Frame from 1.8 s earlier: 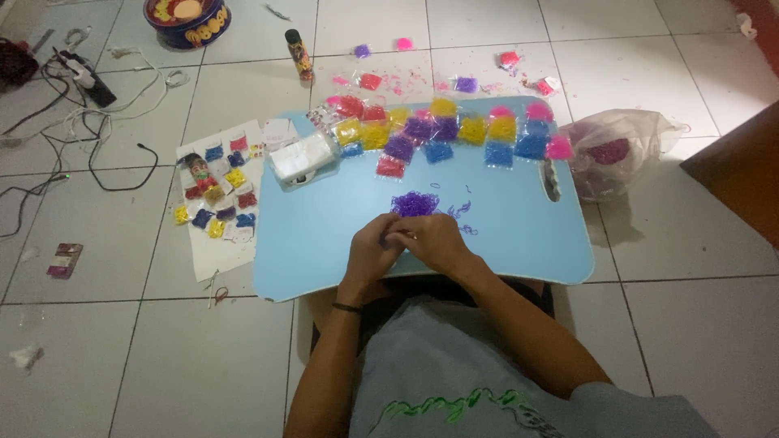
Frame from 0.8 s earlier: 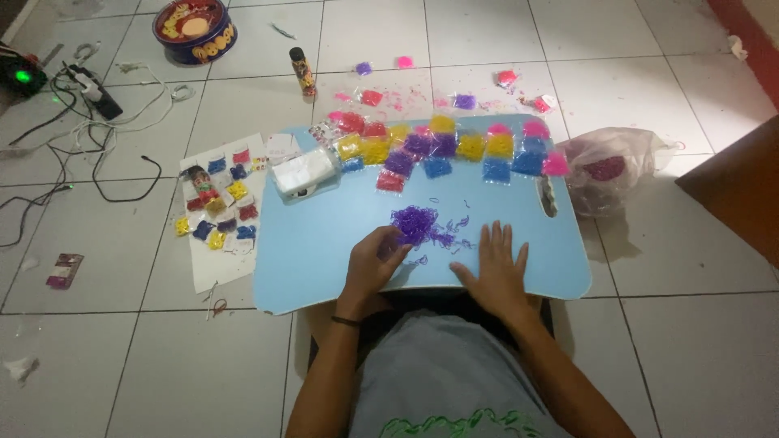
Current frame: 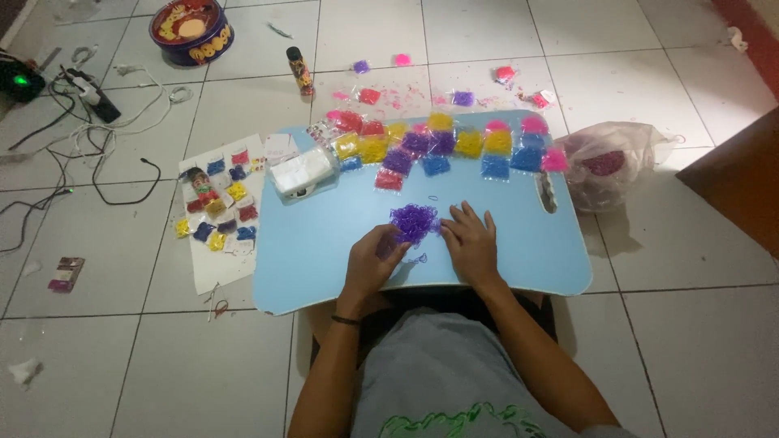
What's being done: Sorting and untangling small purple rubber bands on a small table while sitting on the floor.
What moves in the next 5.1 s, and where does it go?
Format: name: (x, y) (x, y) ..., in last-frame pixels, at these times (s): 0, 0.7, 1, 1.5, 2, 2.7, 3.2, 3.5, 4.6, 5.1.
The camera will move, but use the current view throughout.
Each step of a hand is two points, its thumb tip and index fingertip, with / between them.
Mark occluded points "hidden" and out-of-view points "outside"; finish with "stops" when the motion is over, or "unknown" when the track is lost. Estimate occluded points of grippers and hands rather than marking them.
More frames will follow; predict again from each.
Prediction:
small bunch of loose purple rubber bands: (443, 229) (445, 229) (450, 229) (456, 234) (465, 237) stops
right hand: (441, 228)/(442, 217) (444, 240)/(445, 218) (453, 235)/(454, 222) (462, 231)/(459, 228) (474, 227)/(471, 222) (475, 229)/(470, 224) (450, 227)/(446, 221) (412, 246)/(406, 241) (388, 238)/(379, 241) (387, 242)/(381, 240)

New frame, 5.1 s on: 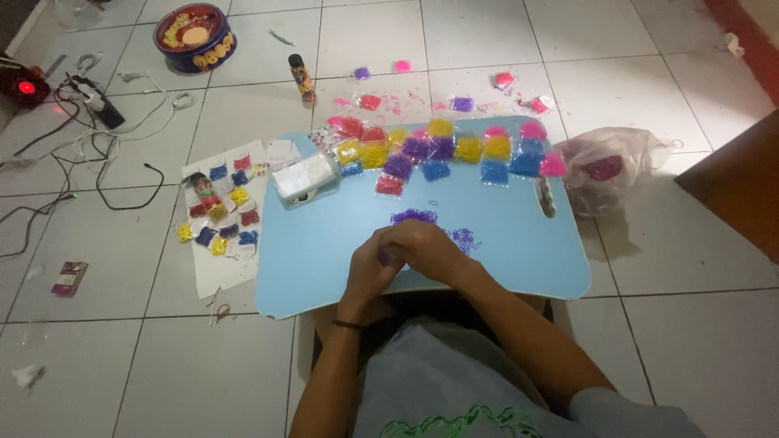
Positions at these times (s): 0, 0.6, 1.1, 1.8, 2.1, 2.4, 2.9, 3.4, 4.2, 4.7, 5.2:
small clear bag of purple rubber bands: (387, 254) (389, 251) (384, 243) (400, 254) (406, 276) (381, 239) (386, 247) (382, 260) (388, 254) stops
small bunch of loose purple rubber bands: (463, 240) (463, 240) (463, 240) (455, 222) (457, 230) (446, 222) (447, 237) (453, 250) (453, 237) (453, 230) (453, 230)
left hand: (407, 255)/(399, 232) (407, 251)/(397, 228) (406, 247)/(395, 227) (420, 253)/(410, 236) (426, 275)/(415, 262) (402, 241)/(392, 221) (406, 246)/(395, 227) (404, 258)/(393, 239) (406, 256)/(398, 234) stops
right hand: (387, 244)/(380, 243) (394, 246)/(390, 241) (476, 265)/(507, 229) (450, 241)/(459, 200) (449, 251)/(460, 206) (437, 242)/(445, 208) (449, 239)/(449, 237) (467, 238)/(462, 228) (416, 247)/(407, 242) (394, 251)/(389, 245) (397, 259)/(388, 252)

